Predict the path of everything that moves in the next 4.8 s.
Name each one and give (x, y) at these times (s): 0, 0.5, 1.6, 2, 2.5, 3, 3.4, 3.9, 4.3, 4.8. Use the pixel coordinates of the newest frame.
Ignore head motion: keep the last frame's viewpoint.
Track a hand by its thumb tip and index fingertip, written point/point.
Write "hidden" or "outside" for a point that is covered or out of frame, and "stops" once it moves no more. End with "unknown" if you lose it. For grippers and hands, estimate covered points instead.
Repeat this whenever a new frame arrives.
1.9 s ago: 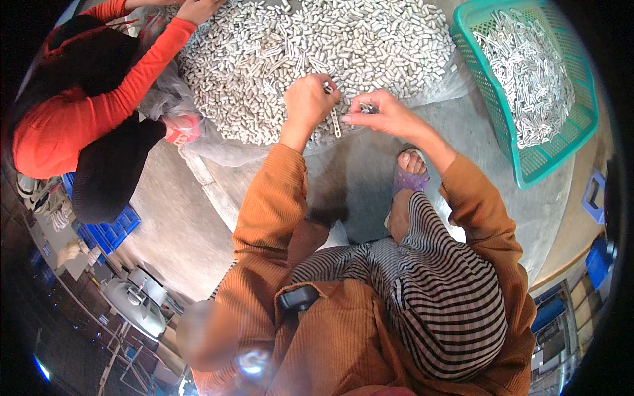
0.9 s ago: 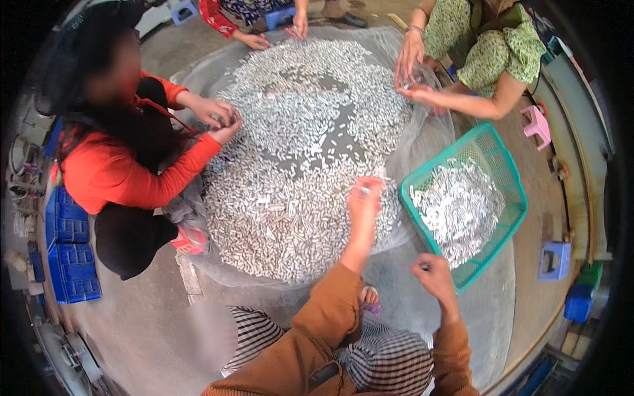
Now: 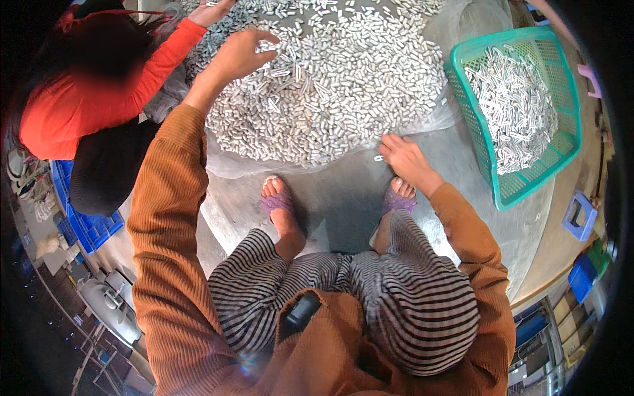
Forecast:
flat slotted metal strip: (379, 157) (429, 176) hidden hidden hidden hidden hidden hidden hidden hidden
bunch of metal strips: hidden hidden hidden (323, 84) (364, 101) (327, 127) (334, 116) (340, 107) (336, 109) (336, 110)
left hand: (274, 52)/(278, 37) (286, 28)/(295, 18) (266, 55)/(269, 53) (299, 64)/(288, 61) (267, 48)/(273, 48) (311, 109)/(313, 99) (300, 86)/(304, 75) (274, 70)/(277, 62) (273, 75)/(279, 65) (271, 73)/(271, 67)
right hand: (389, 155)/(386, 152) (439, 200)/(434, 186) (408, 136)/(408, 131) (321, 89)/(331, 85) (358, 99)/(360, 81) (339, 101)/(316, 107) (336, 101)/(328, 92) (348, 89)/(329, 83) (336, 96)/(334, 79) (341, 92)/(330, 85)

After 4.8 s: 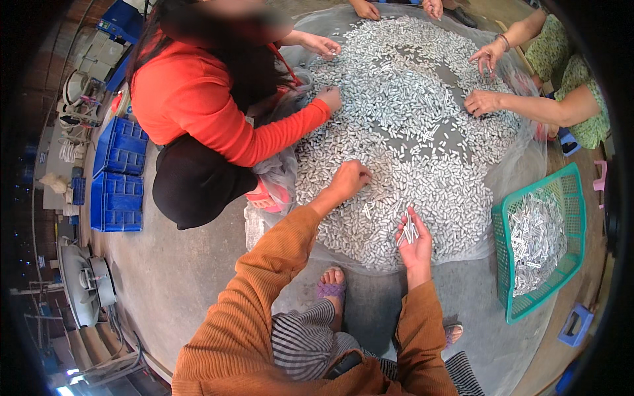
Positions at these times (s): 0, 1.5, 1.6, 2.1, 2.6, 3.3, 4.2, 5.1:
bunch of metal strips: (408, 230) (411, 207) (418, 211) (455, 234) (528, 218) hidden hidden hidden
left hand: (367, 180)/(368, 175) (375, 187)/(372, 180) (379, 194)/(376, 185) (389, 181)/(388, 181) (468, 185)/(473, 177) (384, 195)/(389, 193) (410, 198)/(413, 190) (398, 186)/(401, 176)
right hand: (418, 217)/(409, 208) (400, 204)/(406, 203) (390, 204)/(399, 203) (471, 223)/(460, 216) (537, 239)/(538, 206) (416, 216)/(420, 210) (414, 219)/(420, 216) (413, 218)/(417, 218)

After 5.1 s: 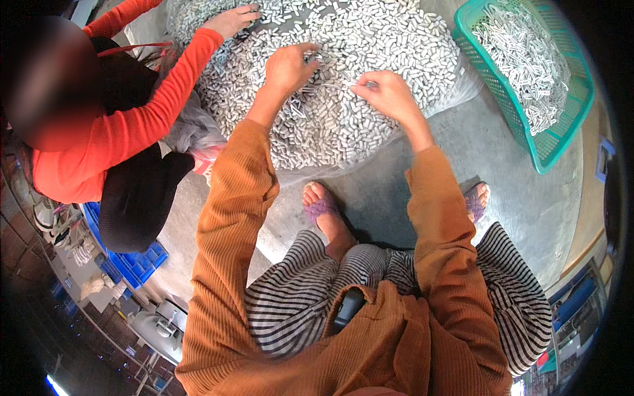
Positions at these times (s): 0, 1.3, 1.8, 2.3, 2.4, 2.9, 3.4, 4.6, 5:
bunch of metal strips: hidden hidden (311, 73) (307, 79) (276, 74) (271, 87) (275, 88) (288, 84) (263, 84)
left hand: (318, 65)/(315, 54) (324, 69)/(344, 70) (319, 73)/(316, 67) (310, 77)/(311, 78) (277, 64)/(281, 65) (268, 75)/(272, 70) (273, 75)/(278, 71) (297, 90)/(287, 82) (259, 71)/(270, 70)
right hand: (354, 90)/(362, 86) (331, 73)/(330, 58) (363, 92)/(362, 91) (373, 84)/(375, 80) (378, 73)/(373, 67) (359, 67)/(368, 62) (361, 73)/(363, 74) (336, 83)/(332, 83) (303, 117)/(310, 106)

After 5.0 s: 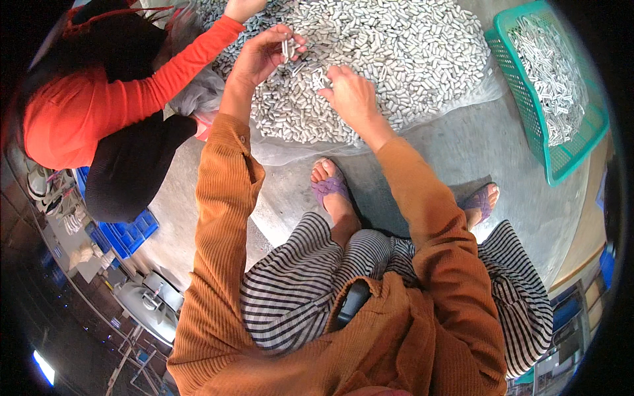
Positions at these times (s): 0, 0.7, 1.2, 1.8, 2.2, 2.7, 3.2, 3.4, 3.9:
bunch of metal strips: (288, 49) (292, 59) (283, 62) (297, 59) (321, 65) (386, 69) (544, 74) hidden hidden
left hand: (286, 34)/(298, 35) (302, 68)/(294, 57) (280, 58)/(293, 46) (311, 65)/(301, 58) (327, 70)/(329, 65) (337, 51)/(347, 39) (349, 65)/(356, 56) (302, 46)/(305, 30) (314, 82)/(312, 71)
right hand: (325, 89)/(334, 79) (373, 69)/(374, 65) (367, 58)/(370, 69) (342, 84)/(342, 82) (360, 55)/(347, 60) (403, 43)/(383, 42) (532, 57)/(546, 59) (385, 70)/(391, 69) (379, 79)/(382, 73)

